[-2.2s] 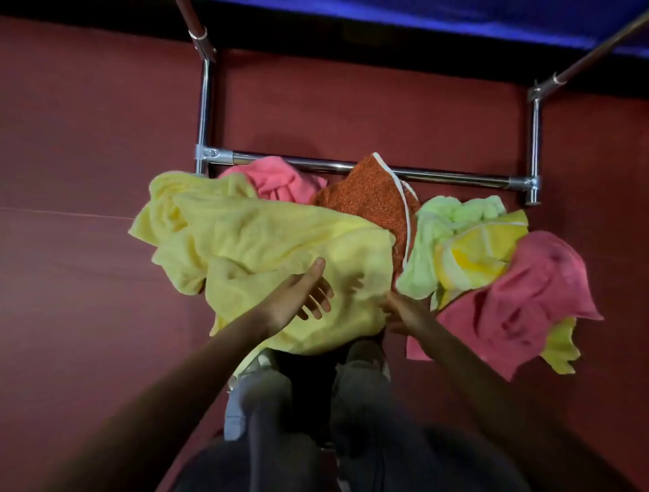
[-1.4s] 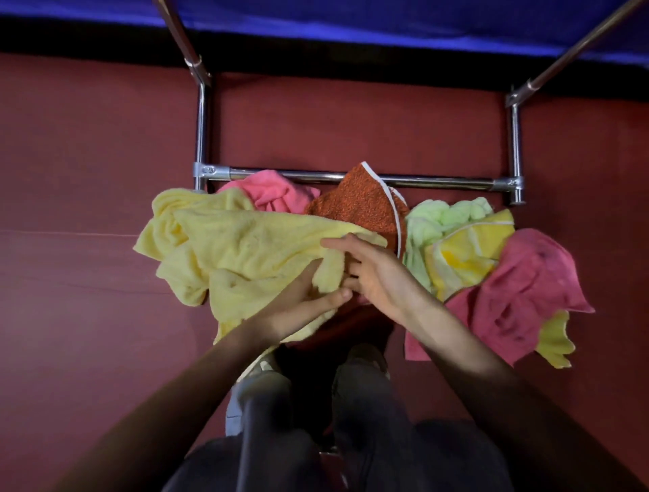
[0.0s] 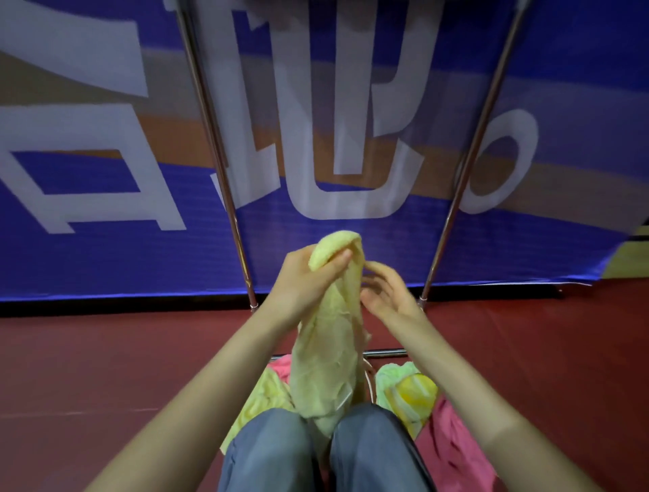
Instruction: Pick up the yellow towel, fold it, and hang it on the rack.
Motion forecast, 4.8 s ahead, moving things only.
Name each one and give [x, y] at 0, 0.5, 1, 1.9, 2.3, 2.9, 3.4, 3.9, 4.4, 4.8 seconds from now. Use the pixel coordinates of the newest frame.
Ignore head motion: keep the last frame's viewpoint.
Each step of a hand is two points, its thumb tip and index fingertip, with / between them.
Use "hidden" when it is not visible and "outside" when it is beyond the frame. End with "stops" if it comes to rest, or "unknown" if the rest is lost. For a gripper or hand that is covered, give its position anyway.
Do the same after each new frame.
pale yellow towel: [330, 335] [329, 336] [366, 368] [351, 364] [337, 322] [338, 329] [370, 364] [357, 368] [340, 349] [351, 317]
left hand: [351, 250]/[353, 259] [328, 255]/[327, 265] [374, 326]/[377, 302] [364, 276]/[364, 296] [320, 191]/[330, 220] [259, 220]/[275, 239] [362, 293]/[377, 297] [355, 291]/[370, 292] [311, 264]/[314, 288] [282, 201]/[294, 223]
right hand: [354, 286]/[356, 261] [373, 331]/[378, 343] [349, 291]/[353, 302] [363, 278]/[363, 296] [363, 327]/[359, 340] [415, 296]/[422, 311] [369, 262]/[369, 282] [372, 257]/[356, 285] [383, 325]/[398, 337] [413, 212]/[421, 218]

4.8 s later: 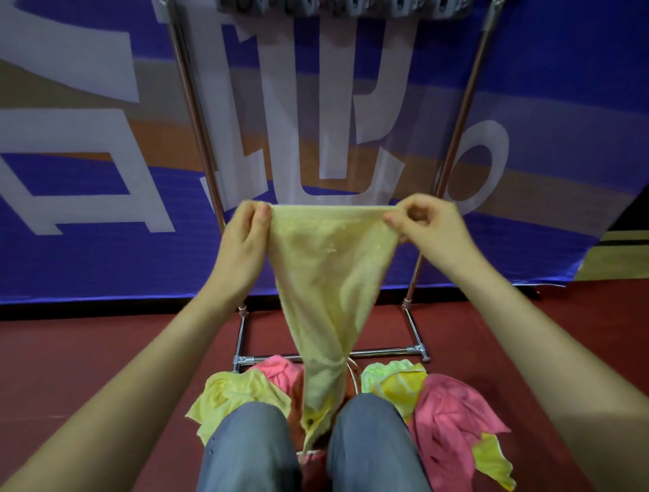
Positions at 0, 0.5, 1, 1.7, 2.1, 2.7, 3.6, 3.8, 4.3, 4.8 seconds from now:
pale yellow towel: [327, 304] [316, 266] [306, 283] [329, 300] [302, 269] [316, 280] [339, 328] [328, 334] [321, 332] [328, 334]
left hand: [264, 199]/[275, 219] [249, 141]/[261, 163] [237, 145]/[251, 172] [236, 178]/[258, 204] [236, 105]/[253, 133] [235, 136]/[251, 157] [328, 204]/[342, 207] [329, 211]/[343, 208] [322, 232]/[338, 226] [324, 231]/[323, 245]
right hand: [384, 210]/[390, 215] [388, 122]/[393, 132] [382, 142]/[386, 153] [378, 163]/[382, 173] [409, 119]/[414, 133] [385, 126]/[390, 134] [333, 204]/[342, 207] [336, 207]/[336, 209] [338, 226]/[333, 226] [348, 245]/[372, 250]

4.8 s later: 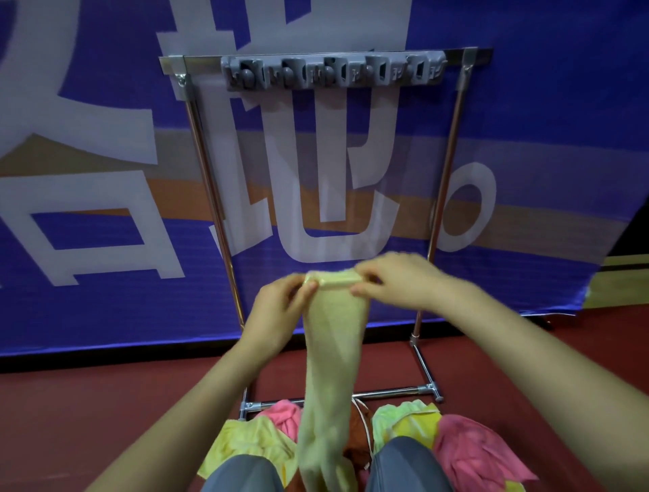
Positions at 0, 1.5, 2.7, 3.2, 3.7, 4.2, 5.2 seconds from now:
pale yellow towel: [332, 375] [332, 344] [247, 324] [272, 332] [359, 373] [321, 339] [341, 333]
left hand: [324, 278]/[324, 290] [334, 247]/[328, 261] [233, 194]/[232, 208] [173, 249]/[167, 264] [330, 302]/[344, 310] [348, 262]/[343, 288] [345, 264]/[359, 280]
right hand: [346, 288]/[369, 293] [325, 234]/[358, 220] [265, 379]/[268, 370] [332, 353]/[336, 354] [333, 316]/[329, 322] [342, 302]/[332, 322] unknown

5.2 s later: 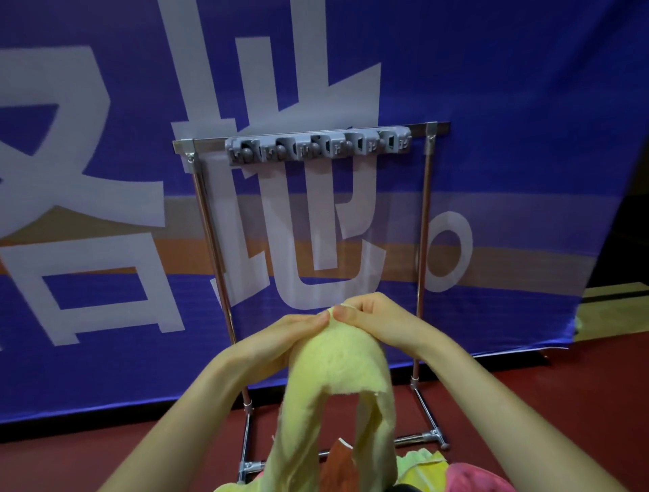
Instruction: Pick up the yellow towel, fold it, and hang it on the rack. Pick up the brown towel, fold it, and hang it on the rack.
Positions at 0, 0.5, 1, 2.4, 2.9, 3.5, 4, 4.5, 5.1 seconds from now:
pale yellow towel: [335, 375] [272, 233] [239, 158] hidden [245, 236] stops
brown towel with orange border: [339, 470] [339, 470] [339, 470] [339, 470] [339, 470] [339, 470] [339, 470] [330, 473] [314, 433]

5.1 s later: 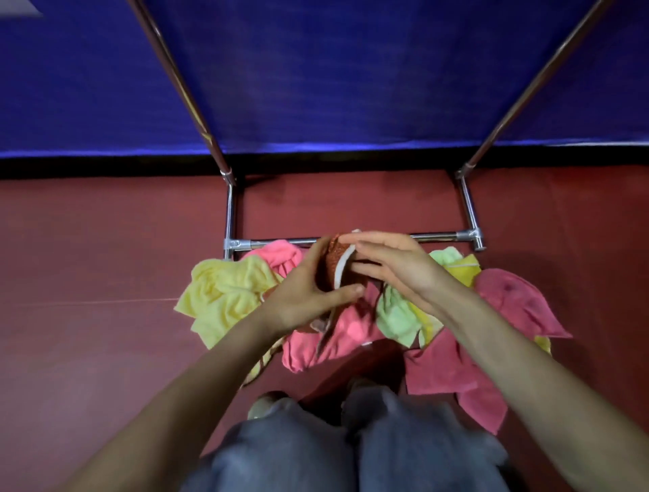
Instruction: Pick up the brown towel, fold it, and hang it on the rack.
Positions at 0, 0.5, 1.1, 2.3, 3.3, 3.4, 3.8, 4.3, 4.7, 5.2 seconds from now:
brown towel with orange border: [335, 274] [337, 428] hidden hidden hidden hidden hidden hidden hidden hidden
left hand: [365, 290]/[349, 238] [397, 328]/[417, 263] unknown
right hand: [353, 247]/[335, 240] [356, 219]/[363, 209] unknown

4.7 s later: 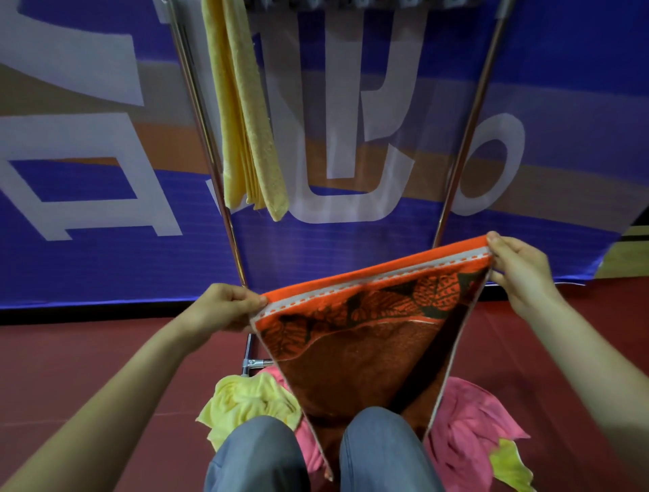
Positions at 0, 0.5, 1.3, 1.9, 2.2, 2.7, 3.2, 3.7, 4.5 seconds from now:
brown towel with orange border: [365, 345] [351, 354] [331, 375] [329, 371] [346, 339] [341, 323] [351, 337] [341, 354] [328, 352]
left hand: [268, 299]/[270, 311] [325, 273]/[334, 288] [310, 304]/[322, 311] [308, 301]/[319, 316] [302, 255]/[304, 266] [299, 202]/[297, 218] [306, 246]/[307, 265] [343, 280]/[346, 271] [337, 260]/[325, 238]
right hand: [488, 231]/[482, 237] [343, 272]/[343, 278] [329, 323]/[305, 303] [354, 324]/[354, 315] [371, 260]/[374, 258] [398, 221]/[403, 222] [369, 247]/[379, 252] [348, 267]/[342, 266] [327, 268]/[331, 271]

